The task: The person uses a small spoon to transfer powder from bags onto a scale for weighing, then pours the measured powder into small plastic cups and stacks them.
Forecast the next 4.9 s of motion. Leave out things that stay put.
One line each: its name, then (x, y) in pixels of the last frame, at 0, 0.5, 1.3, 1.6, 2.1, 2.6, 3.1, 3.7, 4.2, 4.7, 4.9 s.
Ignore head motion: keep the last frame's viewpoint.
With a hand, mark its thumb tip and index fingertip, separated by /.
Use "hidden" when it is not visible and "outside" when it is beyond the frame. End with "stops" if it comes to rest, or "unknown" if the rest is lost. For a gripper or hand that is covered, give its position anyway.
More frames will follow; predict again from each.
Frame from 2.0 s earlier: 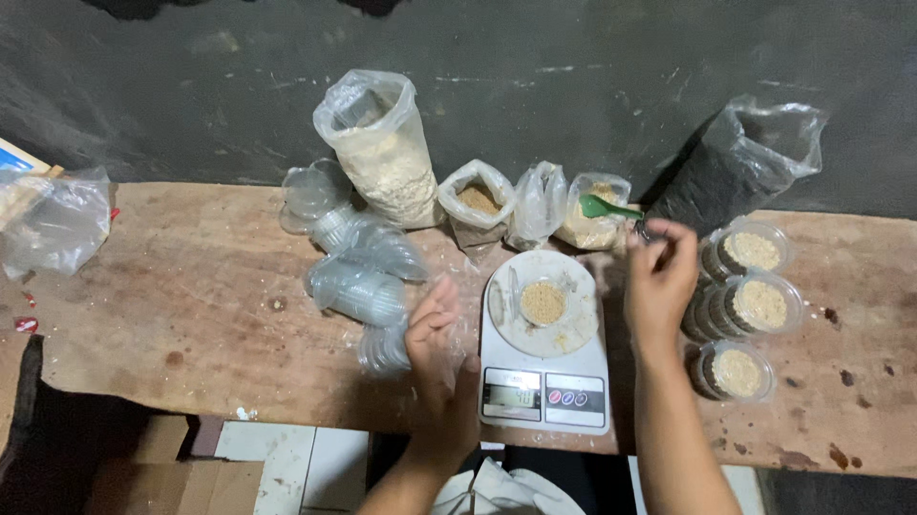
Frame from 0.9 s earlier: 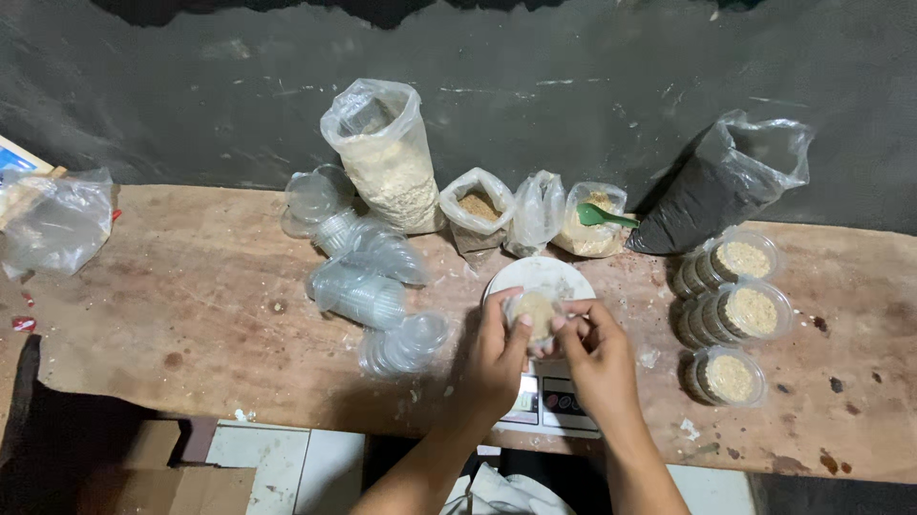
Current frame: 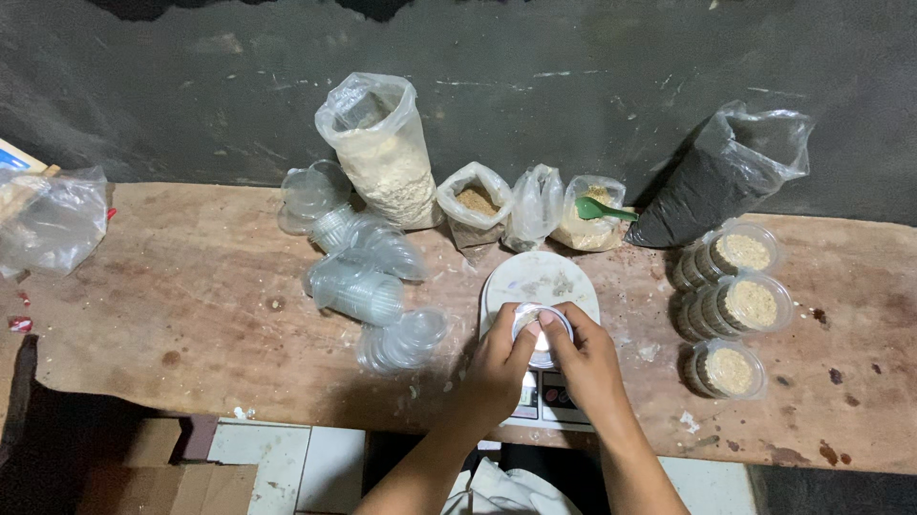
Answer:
small clear lidded plastic cup: (542, 332) (653, 364) (740, 368) (748, 367) stops
small clear lidded plastic cup: hidden hidden hidden hidden hidden hidden hidden hidden hidden (421, 304) (476, 274)
left hand: (530, 324)/(536, 321) (508, 349)/(519, 332) (465, 353)/(471, 330) (464, 358)/(472, 337) (469, 362)/(476, 342) (398, 355)/(404, 345) (394, 364)/(359, 338) (374, 331)/(371, 298) (387, 343)/(382, 297) stops
right hand: (545, 315)/(538, 327) (671, 350)/(672, 342) (780, 351)/(777, 361) (732, 378)/(791, 351) (728, 393)/(773, 338) (726, 387)/(798, 344) (535, 360)/(528, 344) (385, 323)/(387, 305) (386, 318)/(378, 313) (428, 307)/(427, 310) (496, 300)/(491, 281)

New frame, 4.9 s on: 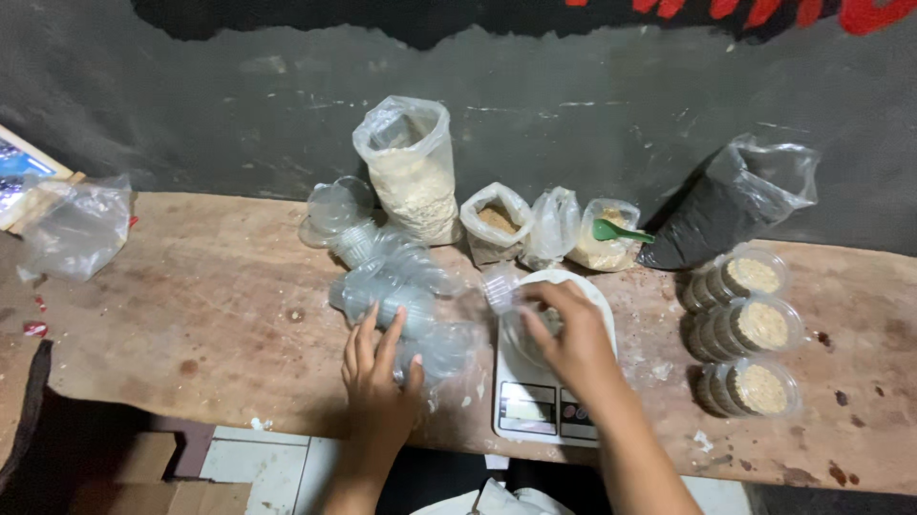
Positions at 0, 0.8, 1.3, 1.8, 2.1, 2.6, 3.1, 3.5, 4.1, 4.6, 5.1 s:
small clear lidded plastic cup: (502, 292) (555, 346) (557, 328) (550, 333) (548, 334) (547, 331) (540, 328) (540, 326) (548, 320) (556, 318) (557, 322)
green plastic spoon: (620, 232) (620, 232) (620, 232) (625, 226) (618, 227) (622, 239) (622, 235) (631, 233) (643, 249) (590, 308) (575, 318)
left hand: (416, 361)/(403, 314) (501, 332)/(493, 320) (515, 337)/(511, 340) (520, 343)/(513, 345) (519, 344)/(511, 345) (518, 342)/(509, 345) (517, 342)/(507, 346) (515, 340)/(509, 344) (524, 334)/(516, 336) (529, 335)/(522, 337) (531, 336)/(524, 339)
right hand: (521, 318)/(516, 299) (587, 350)/(571, 340) (630, 276)/(659, 243) (634, 208)/(630, 216) (632, 219)/(612, 233) (648, 227)/(625, 227) (658, 226)/(640, 227) (671, 232)/(654, 228) (680, 249)/(664, 243) (625, 305)/(611, 298) (592, 337)/(584, 328)

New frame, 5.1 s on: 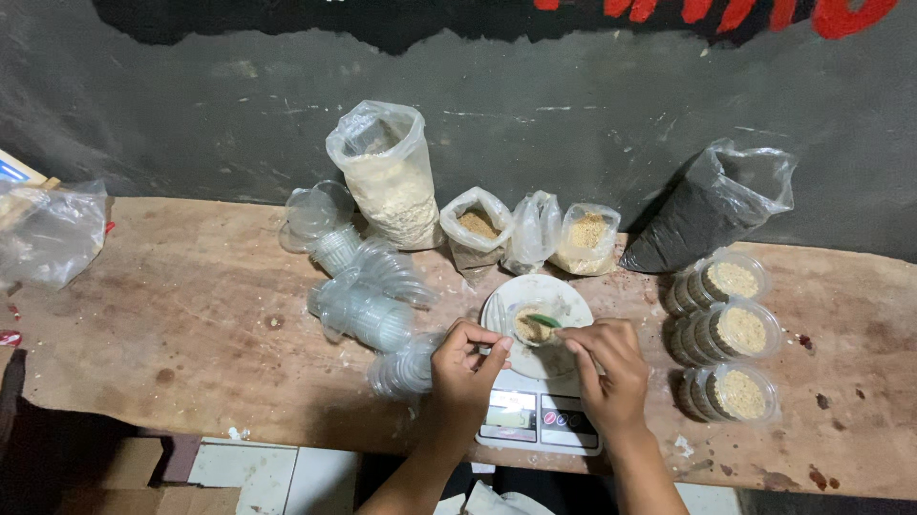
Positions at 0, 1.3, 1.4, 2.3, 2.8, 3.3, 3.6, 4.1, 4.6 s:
green plastic spoon: (552, 323) (608, 239) (610, 237) (594, 291) (572, 312) (551, 327) (567, 318) (623, 230) (602, 242)
left hand: (507, 342)/(501, 345) (497, 389)/(490, 377) (500, 392)/(493, 382) (501, 392)/(495, 385) (497, 390)/(493, 384) (499, 389)/(493, 382) (497, 388)/(494, 381) (496, 383)/(494, 377) (493, 378)/(492, 375)
right hand: (568, 343)/(560, 334) (637, 233)/(619, 229) (643, 230)/(625, 228) (632, 281)/(615, 279) (590, 327)/(580, 320) (575, 334)/(564, 325) (600, 321)/(588, 314) (648, 235)/(632, 232) (629, 232)/(613, 231)

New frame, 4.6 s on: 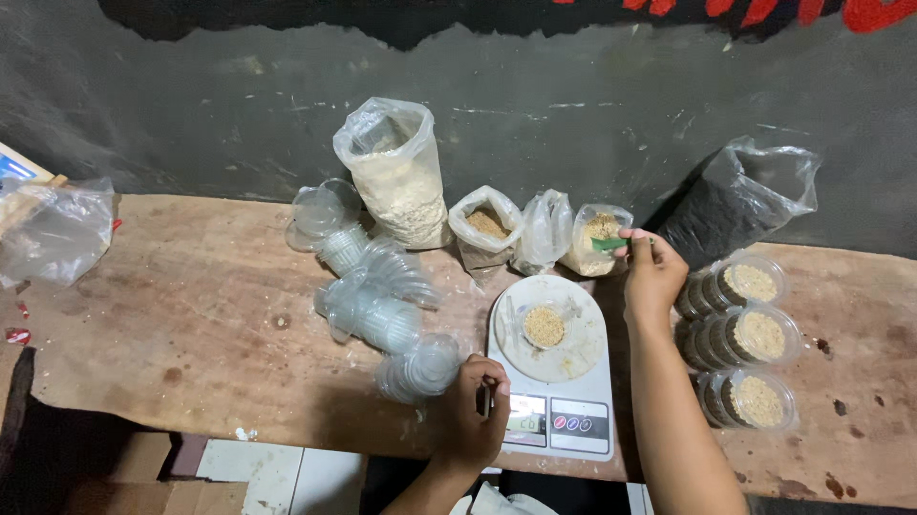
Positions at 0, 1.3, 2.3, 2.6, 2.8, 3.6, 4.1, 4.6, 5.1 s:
green plastic spoon: (613, 243) (579, 313) (597, 321) (584, 324) (638, 297) (655, 230) (611, 243) (624, 235) (591, 299)
right hand: (641, 233)/(625, 232) (611, 314)/(601, 307) (636, 309)/(618, 312) (615, 308)/(603, 308) (694, 287)/(674, 287) (695, 229)/(679, 224) (640, 231)/(625, 231) (671, 230)/(653, 227) (639, 286)/(620, 285)

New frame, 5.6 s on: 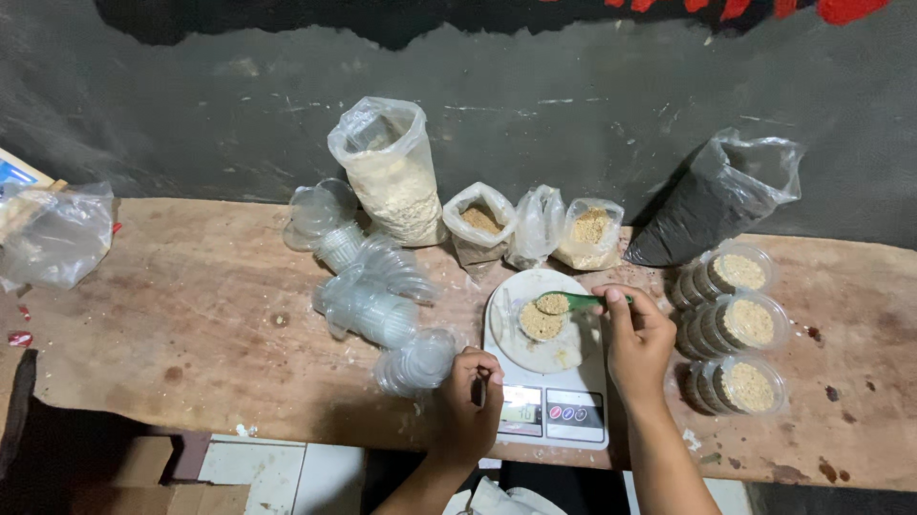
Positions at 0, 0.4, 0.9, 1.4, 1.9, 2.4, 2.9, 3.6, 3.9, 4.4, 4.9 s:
green plastic spoon: (576, 300) (577, 300) (589, 291) (621, 219) (572, 311) (574, 312) (618, 299) (571, 307) (559, 315) (588, 296) (569, 305)
left hand: (494, 373)/(494, 370) (491, 375)/(492, 371) (492, 372)/(491, 368) (492, 374)/(493, 371) (493, 373)/(493, 368) (492, 371)/(492, 369) (492, 372)/(491, 368) (482, 384)/(483, 383) stops
right hand: (614, 290)/(598, 288) (619, 287)/(602, 287) (634, 276)/(620, 276) (661, 221)/(644, 215) (613, 292)/(596, 302) (605, 295)/(594, 301) (667, 297)/(648, 295) (603, 308)/(593, 304) (595, 307)/(579, 308) (631, 283)/(615, 287) (601, 306)/(589, 304)

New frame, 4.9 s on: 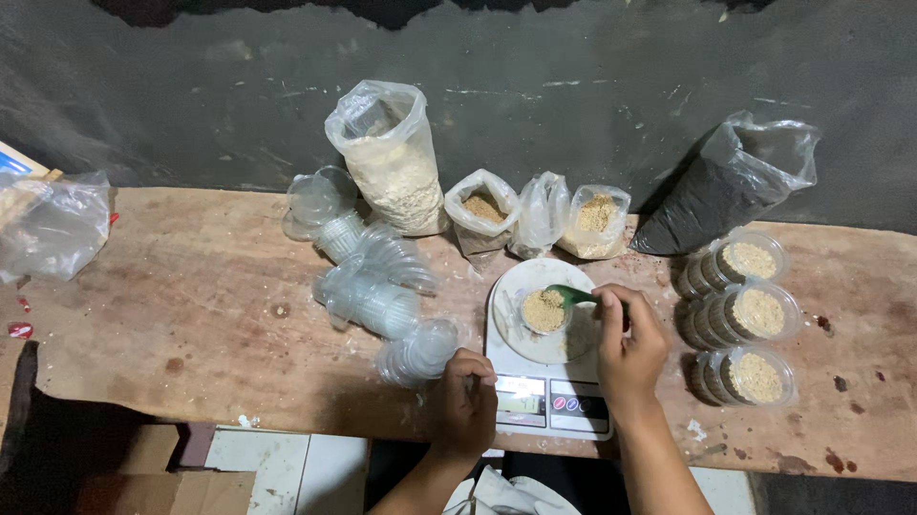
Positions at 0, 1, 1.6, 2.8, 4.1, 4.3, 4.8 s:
green plastic spoon: (576, 296) (563, 310) (637, 244) (574, 305) (629, 249) (640, 213) (690, 182)
right hand: (609, 298)/(596, 295) (600, 293)/(583, 300) (682, 236)/(664, 235) (610, 307)/(594, 303) (678, 239)/(656, 243) (702, 207)/(677, 212) (718, 223)/(698, 204)

